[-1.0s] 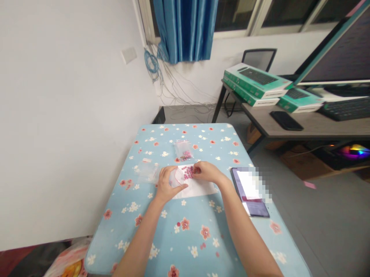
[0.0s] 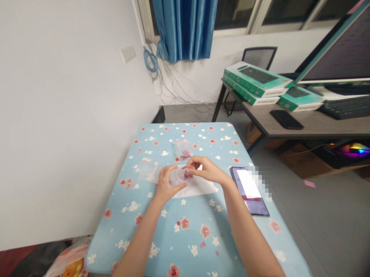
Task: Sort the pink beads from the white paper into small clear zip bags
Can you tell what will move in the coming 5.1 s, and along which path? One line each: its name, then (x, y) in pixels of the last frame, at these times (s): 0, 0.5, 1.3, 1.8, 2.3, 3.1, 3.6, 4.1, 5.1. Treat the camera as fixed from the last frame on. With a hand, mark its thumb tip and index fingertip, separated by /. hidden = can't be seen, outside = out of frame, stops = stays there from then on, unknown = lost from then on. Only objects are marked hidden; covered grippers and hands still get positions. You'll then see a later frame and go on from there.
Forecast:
right hand: (188, 170)/(188, 171) (183, 172)/(183, 172) (196, 171)/(194, 170) (193, 167)/(192, 168) (182, 173)/(182, 172) (197, 171)/(195, 170) stops

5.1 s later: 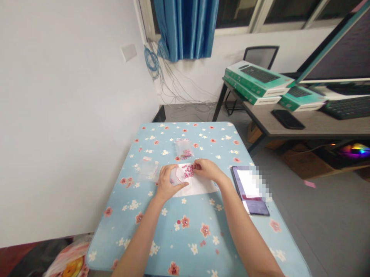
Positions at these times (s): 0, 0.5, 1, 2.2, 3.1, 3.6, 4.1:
right hand: (195, 170)/(195, 171) (188, 169)/(188, 170) (194, 164)/(193, 163) (188, 167)/(188, 167) (193, 164)/(192, 164) (195, 167)/(192, 167) (191, 165)/(191, 166)

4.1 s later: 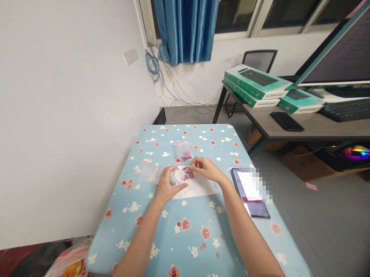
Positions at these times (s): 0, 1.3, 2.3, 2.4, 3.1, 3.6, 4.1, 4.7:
left hand: (185, 183)/(177, 169) (185, 183)/(176, 168) (170, 170)/(169, 172) (170, 170)/(169, 172) (176, 175)/(176, 176) (178, 175)/(177, 176) (173, 173)/(176, 176) (177, 176)/(176, 179)
right hand: (191, 167)/(191, 168) (183, 179)/(188, 179) (183, 174)/(185, 177) (183, 173)/(185, 176) (179, 176)/(182, 179) stops

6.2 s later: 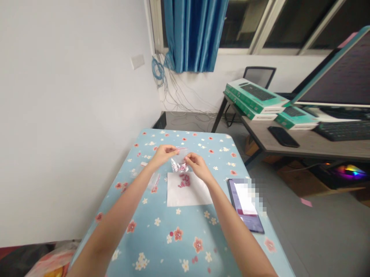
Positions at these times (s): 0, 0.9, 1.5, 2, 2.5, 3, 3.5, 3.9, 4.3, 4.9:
small clear zip bag: (153, 182) (153, 182) (150, 177) (152, 178) (169, 180) stops
left hand: (180, 151)/(179, 152) (174, 143)/(174, 139) (149, 185)/(152, 167) (152, 183)/(154, 165) (173, 185)/(171, 168) (178, 186)/(173, 171) stops
right hand: (185, 157)/(186, 162) (191, 151)/(192, 147) (159, 178)/(157, 175) (157, 178)/(155, 174) (174, 180)/(171, 177) (179, 176)/(176, 175) (191, 177)/(188, 177) stops

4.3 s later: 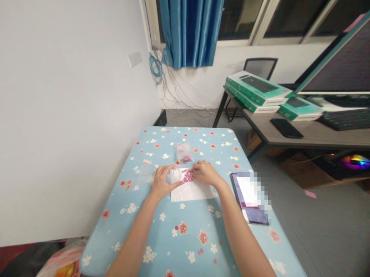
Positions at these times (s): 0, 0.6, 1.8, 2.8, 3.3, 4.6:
right hand: (193, 174)/(191, 173) (192, 175)/(191, 174) (191, 168)/(190, 166) (193, 176)/(191, 177) (195, 177)/(191, 176) (184, 172)/(183, 172)

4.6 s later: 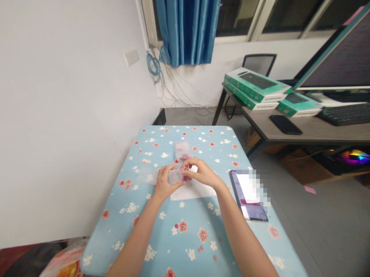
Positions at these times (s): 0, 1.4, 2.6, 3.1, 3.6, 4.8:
right hand: (182, 171)/(182, 171) (193, 177)/(191, 177) (186, 171)/(185, 170) (186, 171)/(184, 171) (192, 180)/(191, 178) (181, 173)/(182, 172)

